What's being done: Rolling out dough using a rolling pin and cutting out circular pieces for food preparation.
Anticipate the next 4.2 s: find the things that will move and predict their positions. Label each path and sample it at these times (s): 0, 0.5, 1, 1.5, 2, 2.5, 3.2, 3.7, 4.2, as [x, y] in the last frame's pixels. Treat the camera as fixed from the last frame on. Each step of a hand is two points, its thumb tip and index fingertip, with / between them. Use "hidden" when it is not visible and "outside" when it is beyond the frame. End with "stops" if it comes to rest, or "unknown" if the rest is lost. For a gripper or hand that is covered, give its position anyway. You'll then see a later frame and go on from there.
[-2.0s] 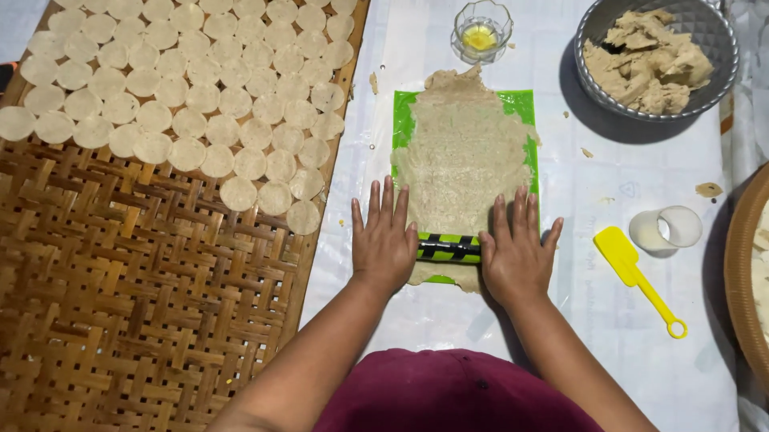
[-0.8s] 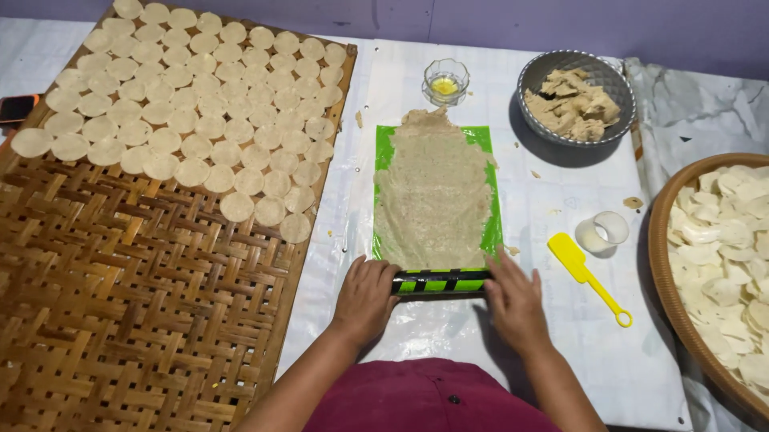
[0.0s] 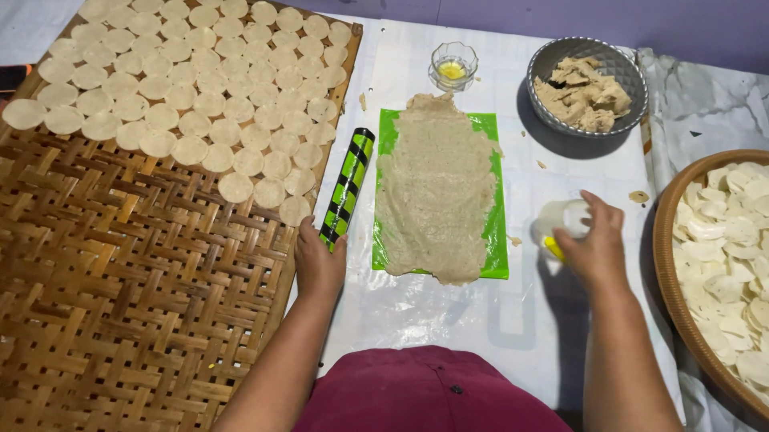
translucent round dough cutter: [565, 220] [470, 249] [468, 248] [465, 246] [464, 247] [462, 246] [474, 208] [469, 210] [468, 210]
left hand: [342, 239]/[312, 218] [343, 246]/[319, 221] [344, 246]/[322, 224] stops
right hand: [558, 236]/[584, 193] [470, 269]/[473, 221] [452, 257]/[470, 216] [447, 242]/[462, 238] [446, 245]/[461, 239] [444, 243]/[461, 239] [462, 197]/[479, 191] [454, 202]/[471, 202] [453, 205]/[468, 205]

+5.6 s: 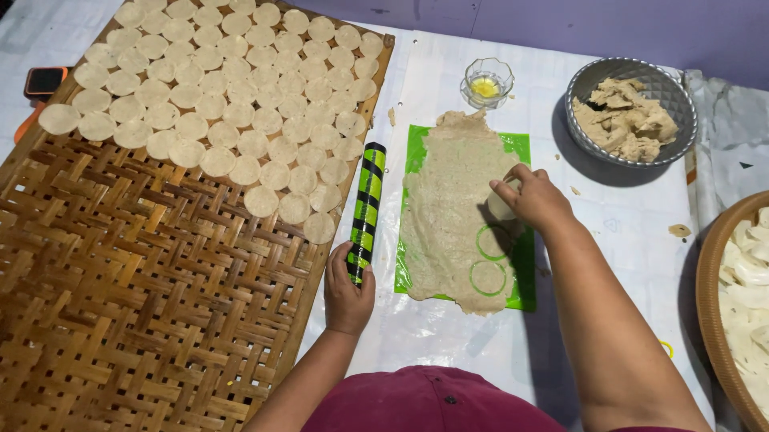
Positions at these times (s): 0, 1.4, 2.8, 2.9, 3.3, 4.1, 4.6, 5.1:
translucent round dough cutter: [505, 202] [498, 201] [503, 166] [502, 165] [502, 167] [481, 146] stops
right hand: [495, 183]/[509, 183] [485, 194]/[499, 194] [488, 163]/[501, 159] [487, 159]/[501, 157] [488, 166]/[500, 162] [471, 128]/[484, 126] [461, 141]/[474, 134] [461, 143]/[475, 134]

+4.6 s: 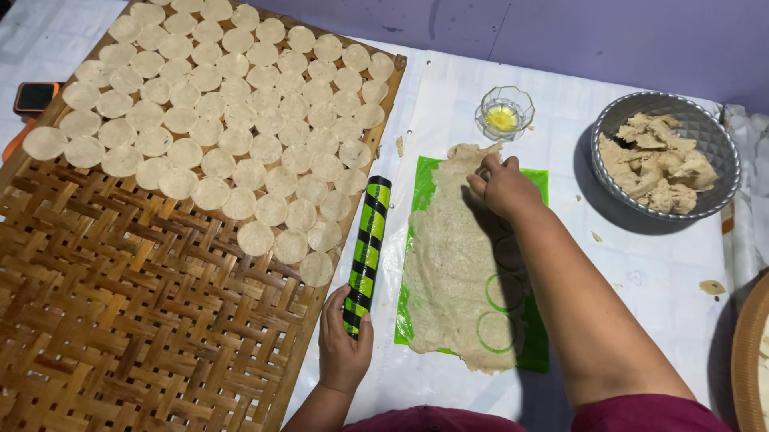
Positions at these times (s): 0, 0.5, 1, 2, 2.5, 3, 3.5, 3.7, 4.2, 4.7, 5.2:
translucent round dough cutter: [488, 181] [487, 182] [494, 203] [482, 225] [481, 228] [474, 202] [455, 199] [455, 197] [456, 196] [485, 255] [482, 272]
right hand: [471, 178]/[485, 168] [472, 180]/[486, 169] [488, 194]/[497, 182] [467, 224]/[478, 214] [466, 231]/[476, 223] [463, 189]/[474, 183] [441, 202]/[452, 192] [440, 198]/[453, 188] [442, 195]/[455, 187] [481, 251]/[486, 232] [472, 270]/[480, 253]

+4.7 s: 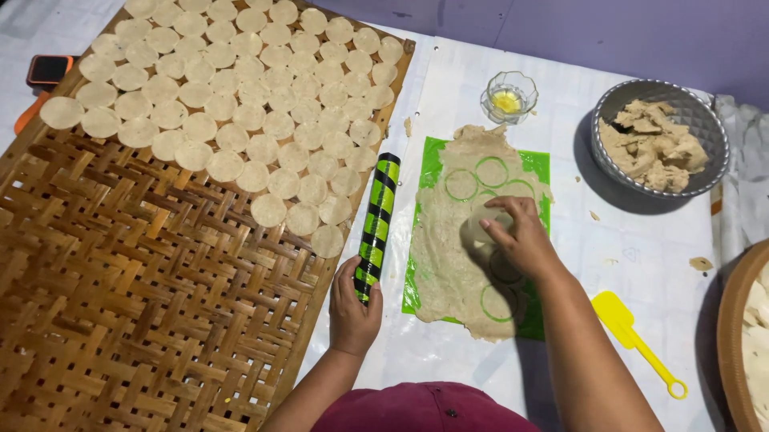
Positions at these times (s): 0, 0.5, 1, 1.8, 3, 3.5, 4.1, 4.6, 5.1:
translucent round dough cutter: [488, 228] [485, 246] [478, 240] [477, 228] [449, 214] [482, 234] [481, 288] [468, 277] [469, 277]
right hand: [485, 224]/[489, 207] [475, 243]/[482, 227] [463, 237]/[473, 231] [467, 217]/[474, 210] [438, 213]/[446, 206] [473, 226]/[481, 209] [472, 283]/[481, 266] [453, 268]/[466, 264] [453, 270]/[467, 264]

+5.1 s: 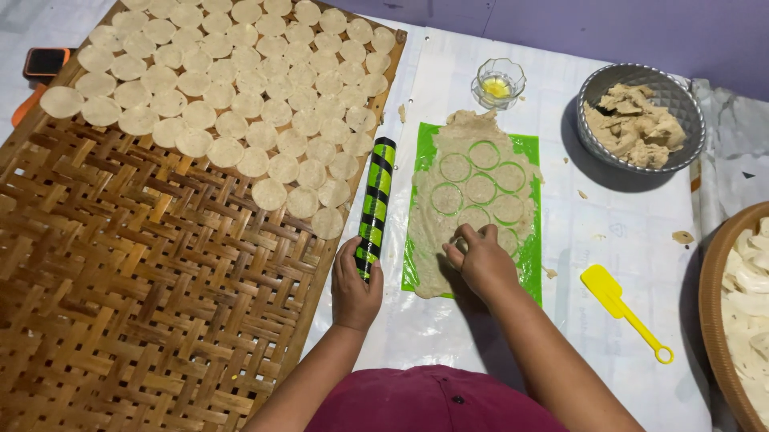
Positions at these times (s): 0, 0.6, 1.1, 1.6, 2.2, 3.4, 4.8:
translucent round dough cutter: [460, 248] [439, 227] [429, 223] [429, 222] [552, 202] [608, 222] [608, 222]
yellow plastic spatula: [624, 311] [624, 311] [624, 311] [624, 311] [624, 311] [561, 316] [546, 321]
right hand: [445, 246]/[458, 241] [430, 219]/[437, 210] [416, 223]/[428, 216] [417, 224]/[428, 215] [541, 189]/[554, 189] [559, 328]/[552, 296] [533, 320]/[522, 300]

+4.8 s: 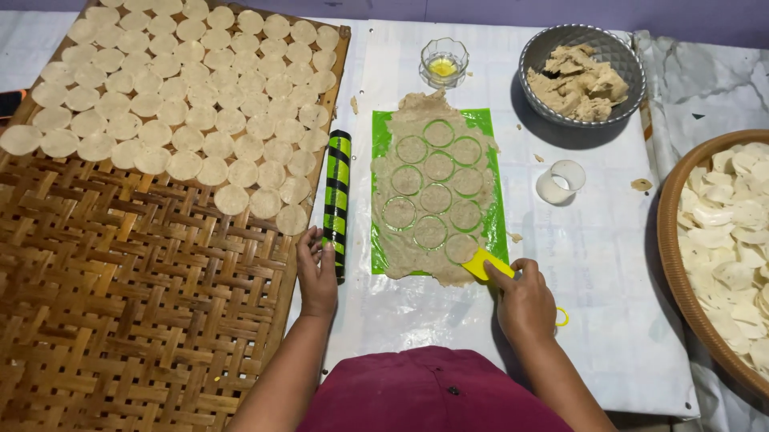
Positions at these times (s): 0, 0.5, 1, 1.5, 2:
yellow plastic spatula: [509, 283] [513, 280] [509, 276] [504, 274] [485, 279]
round cut piece of dough: [460, 248] [460, 249] [461, 248] [452, 248] [427, 262]
left hand: [329, 246]/[316, 229] [445, 286]/[444, 249] [443, 277]/[440, 248] [414, 256]/[415, 241] [418, 256]/[419, 253]
right hand: [499, 285]/[487, 267] [510, 281]/[490, 270] [497, 277]/[482, 266] [501, 287]/[482, 265] [478, 291]/[461, 271]

